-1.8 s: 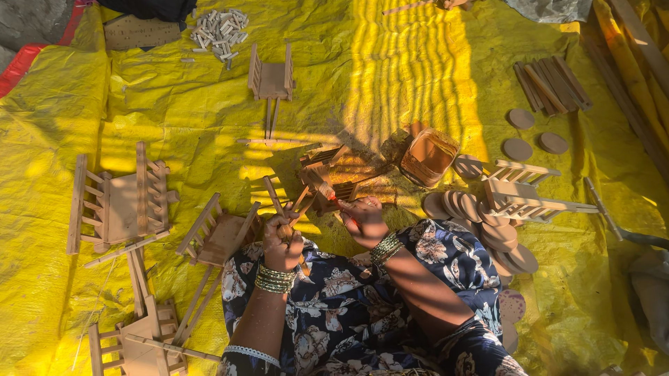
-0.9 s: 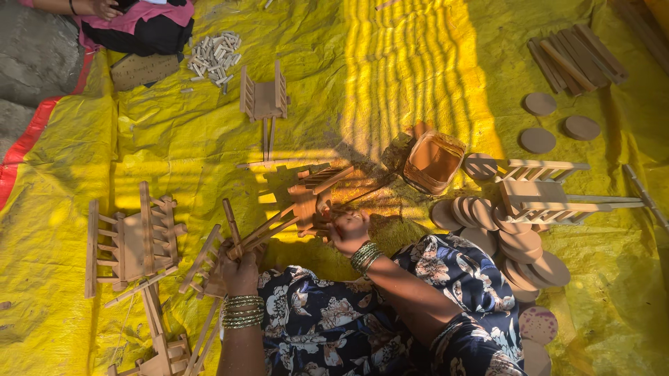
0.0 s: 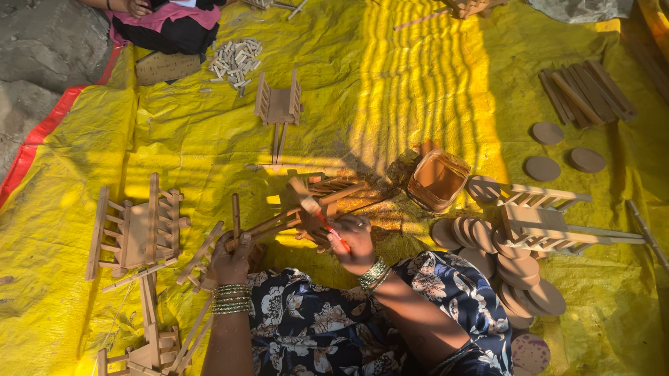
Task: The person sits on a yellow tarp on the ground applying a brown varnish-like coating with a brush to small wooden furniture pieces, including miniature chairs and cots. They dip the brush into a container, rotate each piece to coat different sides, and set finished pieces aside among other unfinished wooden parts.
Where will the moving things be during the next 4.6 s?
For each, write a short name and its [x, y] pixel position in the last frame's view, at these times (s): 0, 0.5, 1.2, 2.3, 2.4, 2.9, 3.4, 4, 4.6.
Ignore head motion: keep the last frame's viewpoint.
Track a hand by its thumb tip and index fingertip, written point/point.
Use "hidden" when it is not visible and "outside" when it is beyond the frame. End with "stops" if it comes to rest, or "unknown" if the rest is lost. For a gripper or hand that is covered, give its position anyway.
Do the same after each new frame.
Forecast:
red-handled paintbrush: [322, 220] [413, 196] [377, 210] [350, 208] [347, 206] [340, 234] [331, 228] [315, 253] [338, 201]
brown varnished miniature wooden cart: [322, 207] [329, 214] [320, 224] [316, 216] [313, 212] [325, 202] [317, 209] [313, 207] [234, 165]
left hand: [249, 232]/[239, 230] [243, 224]/[239, 218] [219, 240]/[220, 233] [259, 241]/[250, 205] [266, 231]/[254, 199] [305, 231]/[288, 197] [287, 229]/[279, 200] [277, 239]/[259, 220] [184, 293]/[143, 277]
right hand: [330, 237]/[328, 223] [403, 195]/[404, 193] [389, 197]/[383, 204] [372, 201]/[365, 205] [376, 206]/[366, 207] [356, 243]/[355, 245] [350, 240]/[346, 236] [321, 257]/[320, 254] [347, 219]/[345, 212]

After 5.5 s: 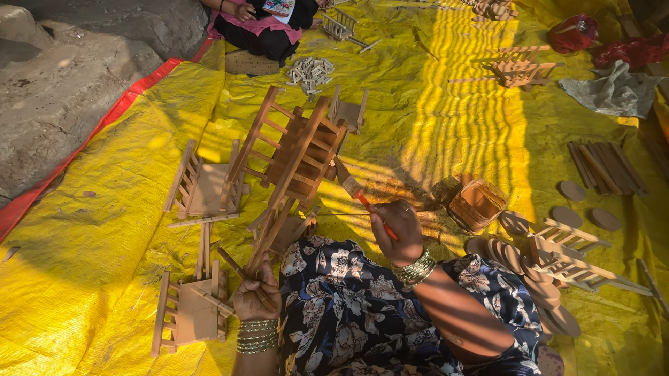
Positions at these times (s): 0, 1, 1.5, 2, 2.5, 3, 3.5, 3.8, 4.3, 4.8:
red-handled paintbrush: [361, 196] [328, 235] [447, 234] [436, 234] [524, 244] [601, 279] [568, 278] [551, 288] [546, 286] [605, 298]
brown varnished miniature wooden cart: [298, 155] [236, 178] [134, 244] [149, 259] stops
left hand: [254, 280]/[260, 256] [219, 315]/[218, 291] [141, 369]/[131, 365] [136, 356]/[119, 357] [100, 364]/[101, 361] [121, 351]/[141, 333] [170, 324]/[173, 316] [192, 307]/[194, 297] [348, 240]/[352, 235] [349, 261]/[348, 257]
right hand: [376, 214]/[375, 207] [345, 245]/[344, 243] [474, 235]/[465, 237] [464, 232]/[462, 229] [564, 262]/[551, 258] [645, 308]/[637, 309] [605, 294]/[586, 289] [585, 294]/[567, 288] [562, 301]/[558, 298] [564, 304]/[573, 303]

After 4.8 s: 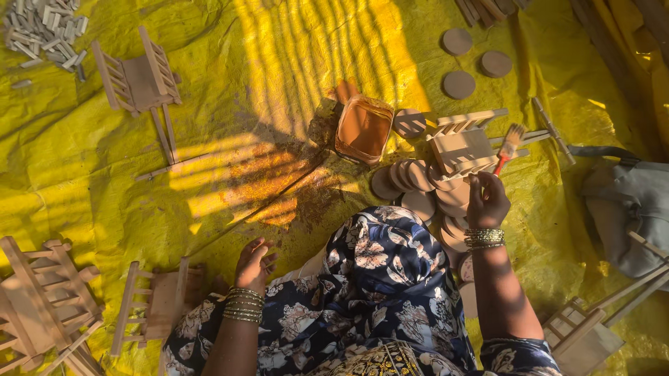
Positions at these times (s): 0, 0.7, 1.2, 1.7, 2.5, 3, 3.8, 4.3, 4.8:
red-handled paintbrush: [505, 155] [482, 112] [466, 97] [436, 70] [271, 209] [272, 182] [382, 116] [375, 123] [381, 131]
pale miniature wooden cart: [463, 147] [475, 137] [506, 128] [364, 176] [260, 195] [261, 203] [280, 201] stops
left hand: [264, 246]/[261, 239] [283, 223]/[280, 216] [294, 215]/[292, 206] [293, 212]/[299, 196] [244, 191]/[256, 192] [257, 199]/[242, 198] [269, 207]/[248, 211] [269, 213]/[248, 212] [268, 214]/[247, 211]
right hand: [472, 178]/[479, 171] [483, 139]/[476, 139] [527, 126]/[518, 121] [460, 152]/[440, 148] [299, 219]/[285, 222] [300, 219]/[288, 202] [378, 118]/[383, 119] [371, 122]/[376, 122] [378, 124]/[384, 126]

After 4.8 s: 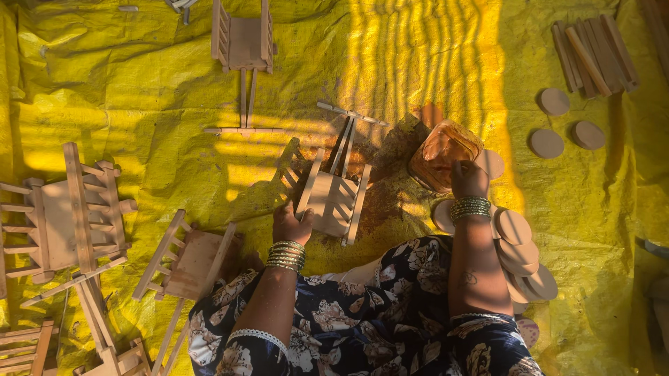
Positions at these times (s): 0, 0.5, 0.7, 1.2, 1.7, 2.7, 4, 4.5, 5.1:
red-handled paintbrush: [452, 164] [458, 162] [470, 157] [463, 158] [463, 156] [455, 142] [342, 202] [348, 197] [348, 212]
pale miniature wooden cart: [332, 202] [331, 199] [331, 202] [330, 200] [336, 179] [307, 178] [318, 171] [320, 171] [310, 172]
left hand: [311, 209]/[289, 199] [362, 249]/[338, 205] [360, 264]/[346, 212] [354, 250]/[346, 213] [357, 209]/[350, 194] [253, 175]/[276, 157] [280, 173]/[295, 164] [282, 172]/[295, 165] [270, 170]/[288, 159]
right hand: [453, 156]/[455, 160] [471, 157]/[475, 160] [496, 152]/[495, 157] [499, 146]/[491, 154] [506, 139]/[494, 150] [489, 150]/[479, 154] [351, 210]/[350, 200] [357, 201]/[352, 204] [353, 223]/[347, 216]

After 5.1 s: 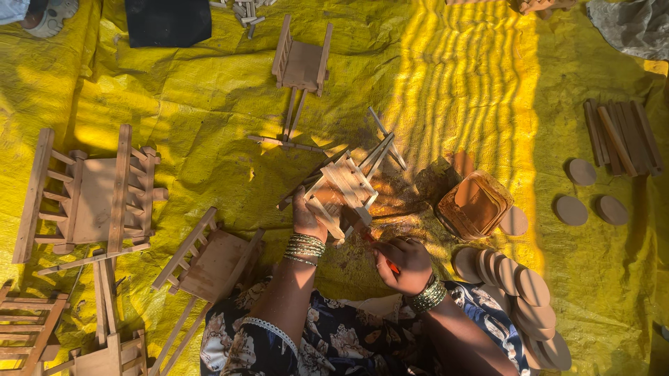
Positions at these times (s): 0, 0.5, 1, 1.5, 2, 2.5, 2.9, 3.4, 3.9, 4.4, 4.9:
red-handled paintbrush: [374, 242] [374, 239] [375, 234] [370, 236] [368, 235] [369, 233] [371, 227] [361, 242] [372, 233] [370, 229] [362, 231]
pale miniature wooden cart: [338, 195] [332, 193] [329, 185] [331, 188] [326, 189] [320, 183] [317, 178] [317, 185] [319, 188] [329, 203] [332, 202]
left hand: [300, 187]/[318, 179] [295, 186]/[310, 178] [304, 185]/[315, 174] [294, 189]/[302, 182] [285, 189]/[298, 180] [286, 196]/[292, 188] [298, 197]/[296, 183] [275, 197]/[286, 188] [279, 197]/[289, 187] [280, 193]/[298, 187] [291, 194]/[307, 187]
right hand: [377, 254]/[373, 246] [381, 258]/[376, 248] [385, 254]/[378, 238] [383, 238]/[376, 236] [387, 241]/[380, 236] [380, 248]/[379, 242] [385, 236]/[382, 241] [379, 246]/[372, 244] [385, 240]/[382, 240] [383, 232]/[379, 237] [379, 231]/[370, 237]

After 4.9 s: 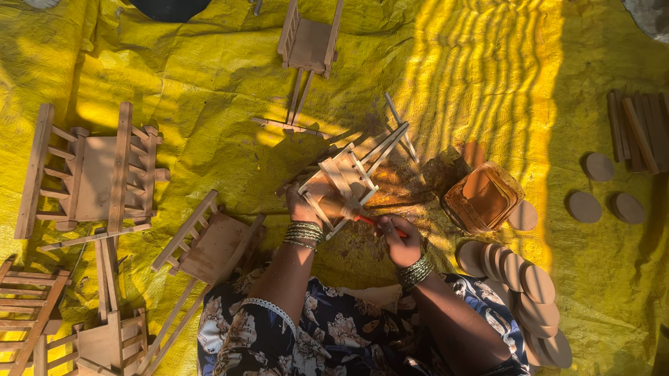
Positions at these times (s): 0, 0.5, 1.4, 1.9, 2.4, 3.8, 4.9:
red-handled paintbrush: [366, 219] [363, 220] [374, 218] [356, 227] [351, 238] [369, 215] [372, 210]
pale miniature wooden cart: [337, 188] [337, 188] [346, 188] [338, 190] [334, 188] [349, 183] [336, 178]
left hand: [294, 178]/[311, 172] [298, 180]/[312, 175] [312, 181]/[321, 177] [300, 182]/[312, 178] [295, 181]/[304, 179] [327, 178]/[332, 173] [318, 174]/[321, 170]
right hand: [383, 220]/[374, 225] [380, 223]/[372, 224] [384, 217]/[377, 216] [369, 233]/[363, 227] [362, 244]/[363, 243] [379, 235]/[372, 218] [381, 234]/[378, 228]

